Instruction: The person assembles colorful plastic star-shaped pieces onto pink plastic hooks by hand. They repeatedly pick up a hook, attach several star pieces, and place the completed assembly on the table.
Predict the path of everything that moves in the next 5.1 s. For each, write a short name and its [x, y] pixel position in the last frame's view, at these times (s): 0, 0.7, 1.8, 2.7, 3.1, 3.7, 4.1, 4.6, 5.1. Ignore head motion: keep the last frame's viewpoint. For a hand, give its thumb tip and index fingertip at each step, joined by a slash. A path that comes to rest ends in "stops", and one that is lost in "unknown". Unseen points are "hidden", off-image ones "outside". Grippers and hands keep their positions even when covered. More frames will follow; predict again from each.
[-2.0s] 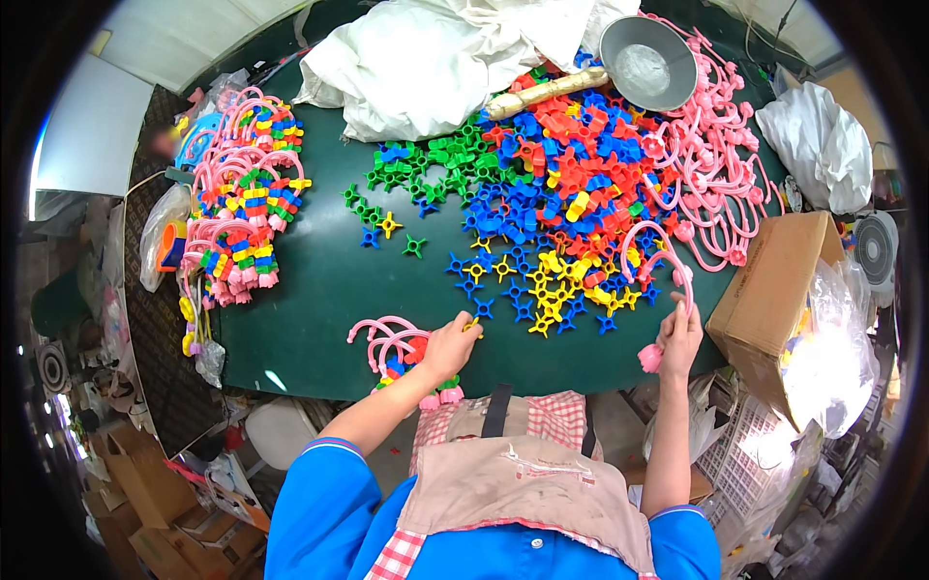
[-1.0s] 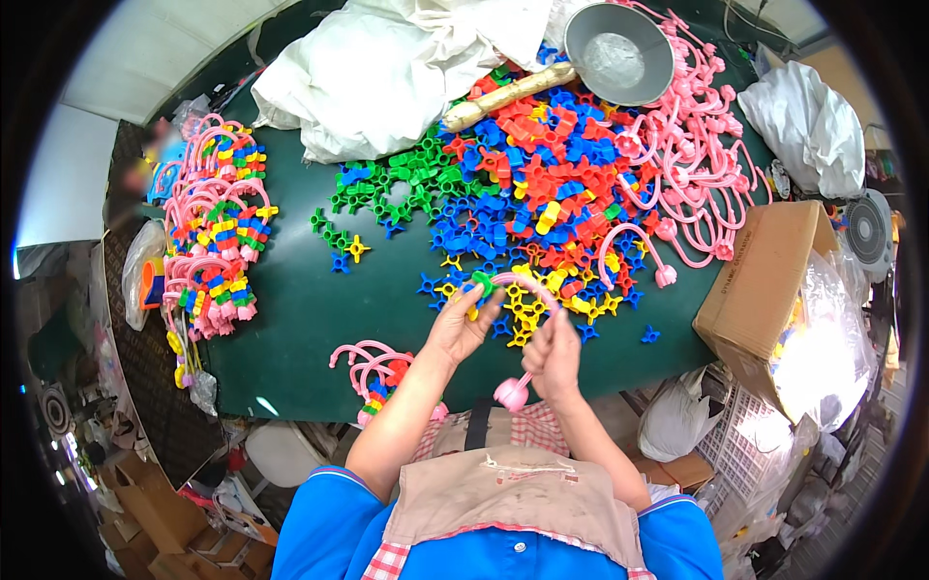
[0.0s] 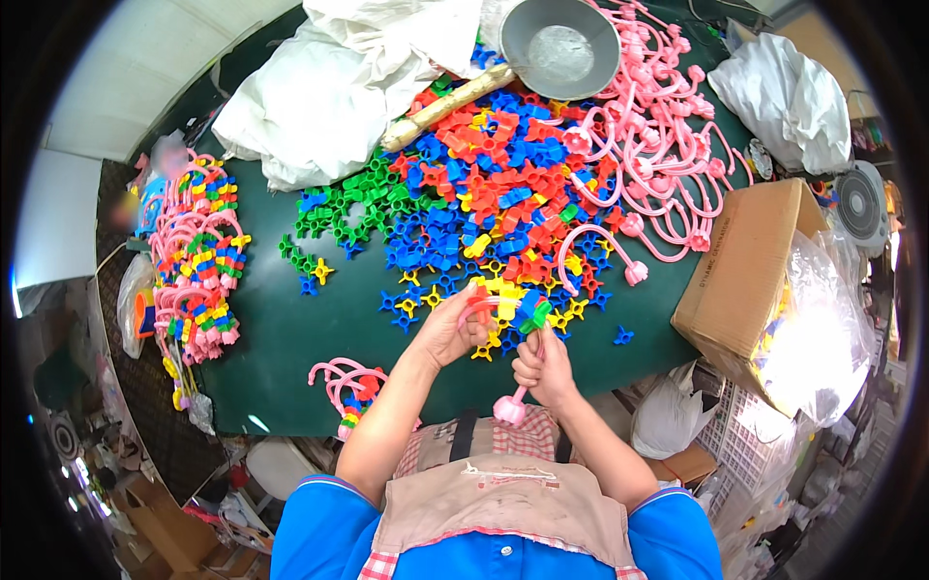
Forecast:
pink plastic hook: [531, 316] [411, 374] [411, 374] [411, 374] [411, 374] [411, 374] [411, 374] hidden hidden
pink plastic hook: [598, 229] [629, 252] [604, 305] [614, 341] [579, 292] [485, 306] [507, 245] [431, 330] [398, 366]
green plastic star: [539, 316] [420, 404] [420, 404] hidden hidden hidden hidden hidden hidden
yellow plastic star: [508, 302] [417, 394] [417, 394] hidden hidden hidden hidden hidden hidden
blue plastic star: [525, 309] [422, 412] hidden hidden hidden hidden hidden hidden hidden
red plastic star: [478, 302] [413, 384] [413, 384] hidden hidden hidden hidden hidden hidden
red plastic star: hidden hidden hidden hidden [500, 290] [481, 306] [505, 246] [438, 351] hidden
yellow plastic star: hidden hidden hidden hidden [486, 296] [448, 295] [467, 231] hidden hidden
blue plastic star: hidden hidden hidden hidden [480, 311] [433, 298] [449, 236] hidden hidden
green plastic star: hidden hidden hidden hidden hidden [357, 220] [420, 257] [451, 322] [410, 381]
left hand: [472, 285]/[484, 298] [410, 330]/[407, 315] [416, 323]/[422, 312] [530, 331]/[531, 328] [497, 292]/[502, 284] [379, 245]/[370, 224] [409, 257]/[410, 248] [426, 353]/[417, 307] [360, 360]/[353, 341]
right hand: [543, 321]/[536, 348] [628, 231]/[630, 224] [610, 321]/[600, 325] [625, 358]/[607, 365] [592, 315]/[572, 335] [497, 316]/[491, 340] [521, 267]/[503, 292] [587, 231]/[594, 224] [665, 191]/[674, 180]

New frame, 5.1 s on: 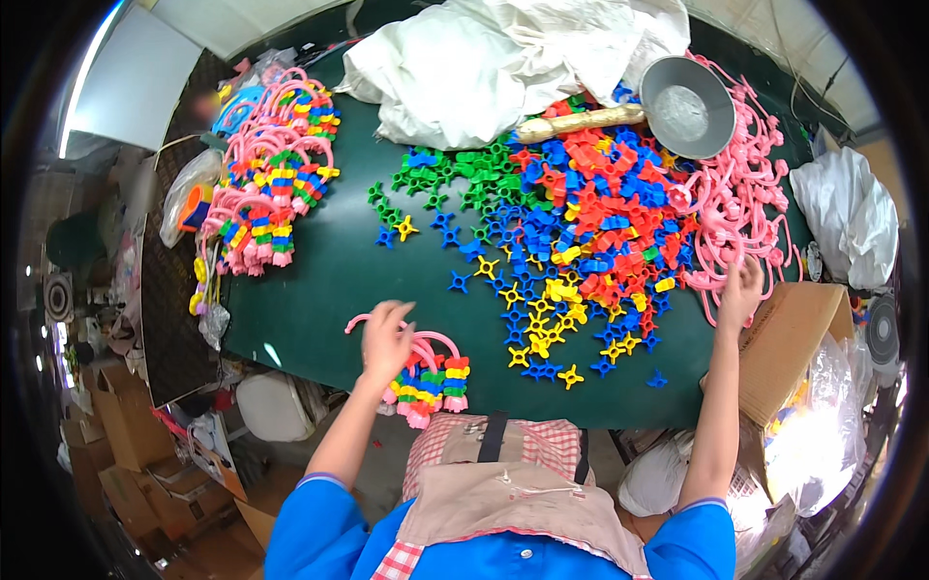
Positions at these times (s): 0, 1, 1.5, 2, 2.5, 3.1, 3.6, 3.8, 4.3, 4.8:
pink plastic hook: [737, 261] [662, 294] [538, 294] [548, 307] [570, 301] [574, 307] [392, 333] [380, 328] hidden hidden
pink plastic hook: hidden hidden hidden hidden hidden [720, 310] [722, 313] [755, 320] [773, 302] [691, 293]
pink plastic hook: hidden hidden hidden hidden hidden hidden hidden hidden [682, 281] [654, 288]
green plastic star: hidden hidden [507, 269] [526, 274] [565, 296] [573, 305] hidden hidden hidden hidden
yellow plastic star: hidden hidden [489, 268] [509, 278] [534, 289] [561, 293] hidden hidden hidden hidden
blue plastic star: hidden hidden [472, 274] [488, 289] [520, 293] [546, 287] hidden hidden hidden hidden
left hand: [413, 326]/[413, 305] [477, 243]/[473, 233] [491, 267]/[508, 264] [482, 266]/[525, 292] [517, 235]/[516, 229] [537, 286]/[541, 275] [381, 339]/[389, 333] [366, 336]/[370, 322] [504, 310]/[520, 301] [498, 289]/[496, 276]
right hand: [733, 261]/[742, 254] [648, 318]/[649, 294] [550, 294]/[532, 313] [562, 310]/[539, 324] [585, 305]/[573, 325] [590, 304]/[573, 320] [707, 316]/[706, 315] [737, 335]/[736, 326] [757, 321]/[763, 300] [687, 322]/[684, 310]

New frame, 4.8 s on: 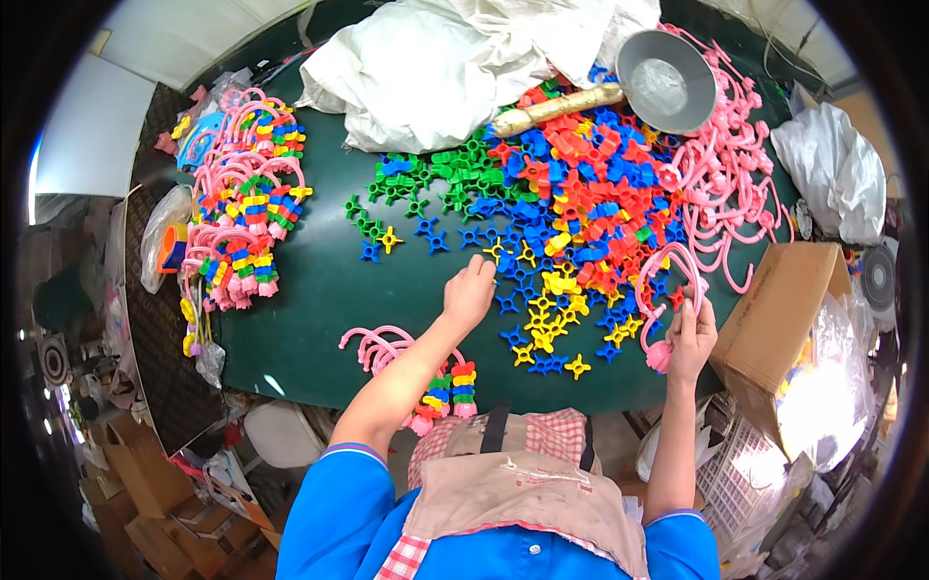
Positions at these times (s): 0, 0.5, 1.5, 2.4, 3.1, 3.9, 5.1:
pink plastic hook: [694, 278] [674, 268] [608, 318] [664, 264] [663, 315] [513, 351] [449, 351]
pink plastic hook: [649, 267] [661, 252] [661, 252] [661, 252] [661, 252] [662, 257] [656, 288]
pink plastic hook: [646, 336] [656, 342] [677, 354] stops
green plastic star: hidden [447, 192] [557, 273] [666, 291] [663, 341] hidden hidden
blue plastic star: hidden hidden [550, 288] [666, 274] [654, 299] hidden hidden
yellow plastic star: hidden hidden [540, 299] [633, 238] [623, 283] hidden hidden
red plastic star: hidden hidden hidden [567, 230] [573, 293] [534, 342] hidden
left hand: [493, 288]/[490, 276] [455, 208]/[457, 193] [545, 275]/[558, 267] [564, 223]/[567, 219] [563, 287]/[573, 282] [534, 368]/[521, 317] [474, 235]/[475, 218]
right hand: [689, 303]/[685, 291] [667, 298]/[660, 289] [614, 333]/[591, 358] [665, 304]/[644, 325] [668, 350]/[640, 374] [642, 293]/[649, 279] [652, 308]/[647, 302]

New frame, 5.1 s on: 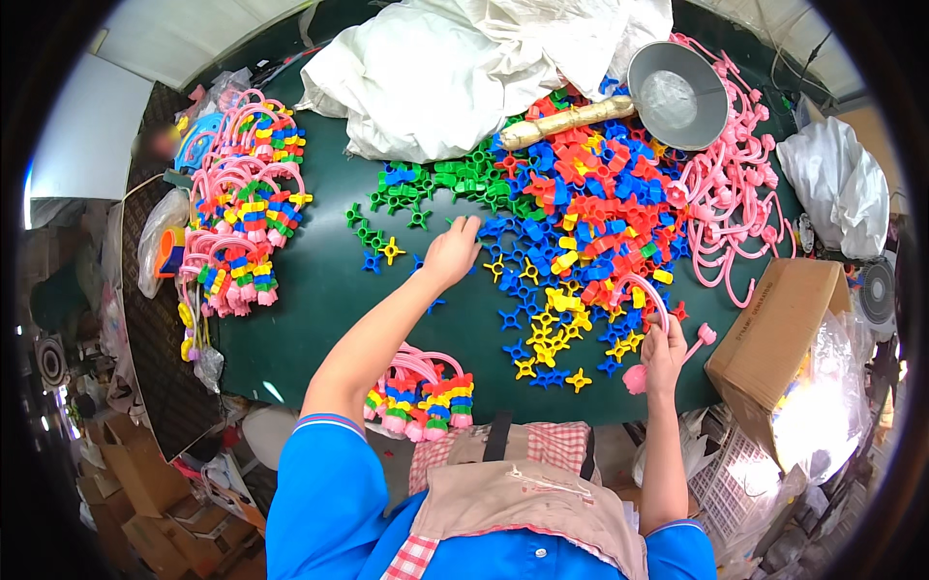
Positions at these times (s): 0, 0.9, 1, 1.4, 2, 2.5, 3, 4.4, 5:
pink plastic hook: [658, 302] [593, 322] [584, 349] [625, 336] [663, 310] [655, 325] [489, 351] [447, 356] [447, 356]
pink plastic hook: [687, 355] [687, 355] [687, 355] [687, 355] [687, 355] [687, 355] [666, 365] [674, 342] [641, 313]
yellow plastic star: hidden [538, 295] [574, 334] [625, 340] [669, 325] [661, 341] [473, 410] hidden hidden
green plastic star: hidden [524, 302] [560, 330] [611, 324] [643, 291] [640, 306] [485, 398] hidden hidden
blue plastic star: hidden [521, 318] [546, 333] [592, 318] [630, 288] [627, 302] [495, 387] hidden hidden
red plastic star: hidden hidden hidden hidden hidden [601, 307] [506, 369] hidden hidden
yellow plastic star: hidden hidden hidden hidden hidden hidden hidden [558, 319] [536, 306]
left hand: [476, 246]/[477, 228] [530, 300]/[540, 290] [553, 320]/[569, 304] [556, 280]/[561, 267] [564, 312]/[565, 297] [599, 301]/[597, 294] [477, 382]/[485, 344] [544, 340]/[549, 335] [417, 230]/[417, 219]
right hand: [654, 324]/[649, 318] [608, 337]/[589, 360] [592, 351]/[579, 374] [633, 351]/[622, 371] [674, 341]/[655, 355] [663, 359]/[643, 374] [659, 365]/[664, 355] [678, 357]/[669, 342] [649, 330]/[636, 322]

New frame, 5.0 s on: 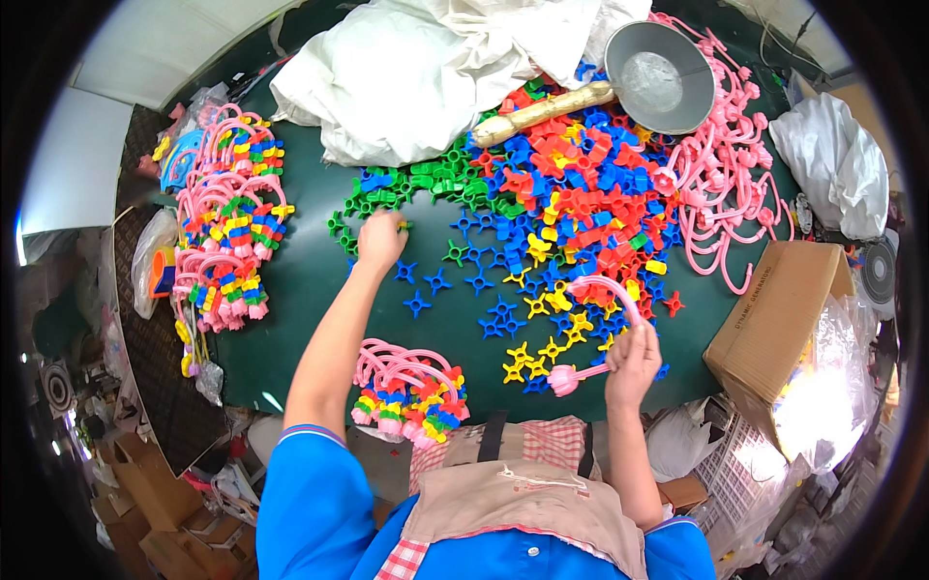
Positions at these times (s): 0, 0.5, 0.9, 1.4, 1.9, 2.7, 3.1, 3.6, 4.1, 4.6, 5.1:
pink plastic hook: [631, 309] [592, 311] [570, 379] [662, 348] [670, 381] [619, 369] [381, 405] [333, 404] hidden hidden hidden
bunch of pink hooks with stars: [406, 391] [406, 391] [406, 391] [406, 391] [406, 391] [406, 391] [406, 391] [396, 400] [393, 387] [216, 331] [212, 333]
green plastic star: [398, 222] [509, 289] [567, 375] [660, 346] [668, 377] [612, 354] hidden hidden hidden hidden hidden
yellow plastic star: [524, 305] [497, 293] [551, 365] [652, 331] [664, 361] [590, 343] hidden hidden hidden hidden hidden
red plastic star: hidden hidden hidden hidden [622, 338] [549, 340] [362, 375] [355, 435] hidden hidden hidden
left hand: [400, 233]/[400, 222] [504, 290]/[510, 282] [592, 333]/[601, 301] [572, 290]/[579, 283] [611, 348]/[615, 346] [556, 332]/[565, 334] [401, 399]/[342, 326] [324, 393]/[325, 371] [353, 352]/[346, 337] [186, 317]/[179, 310] [180, 339]/[168, 335]
right hand: [641, 327]/[626, 318] [600, 322]/[583, 336] [592, 368]/[579, 388] [666, 361]/[654, 369] [671, 392]/[658, 397] [628, 382]/[608, 403] [482, 352]/[478, 335] [442, 387]/[436, 372] [369, 376]/[366, 340] [214, 329]/[201, 299] [305, 346]/[304, 335]

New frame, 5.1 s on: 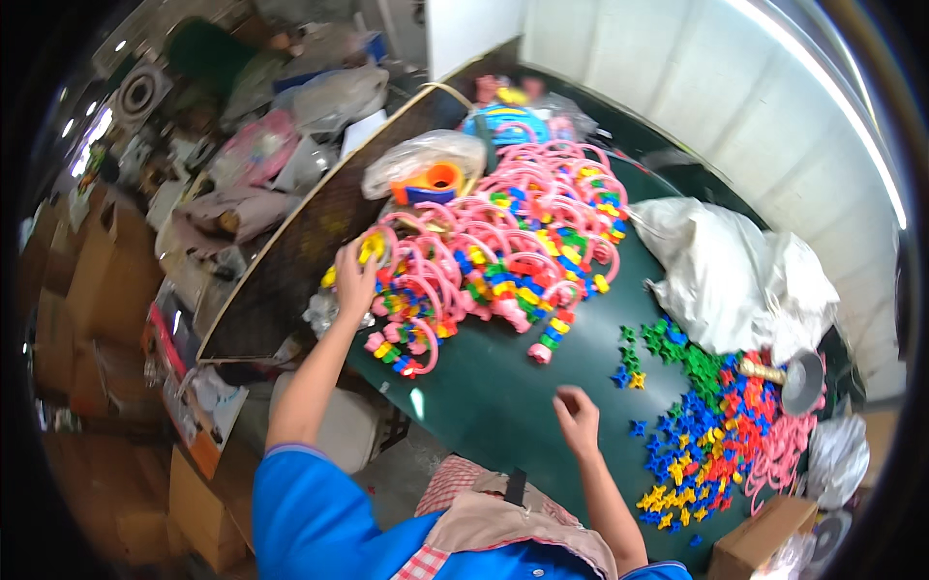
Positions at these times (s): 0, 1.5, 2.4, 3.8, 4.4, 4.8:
grey metal scoop with pale handle: [797, 381] [797, 381] [811, 405] [811, 419] stops
pink plastic hook: hidden [727, 507] [727, 507] [742, 502] [793, 465] [665, 529]
left hand: [369, 264]/[358, 245] [641, 488]/[651, 471] [691, 405]/[694, 387] [650, 511]/[670, 507] [613, 490]/[627, 481] [615, 481]/[626, 471]
right hand: [552, 402]/[555, 393] [769, 447]/[776, 442] [791, 428]/[784, 430] [717, 512]/[735, 504] [789, 474]/[795, 467] [662, 517]/[663, 514]

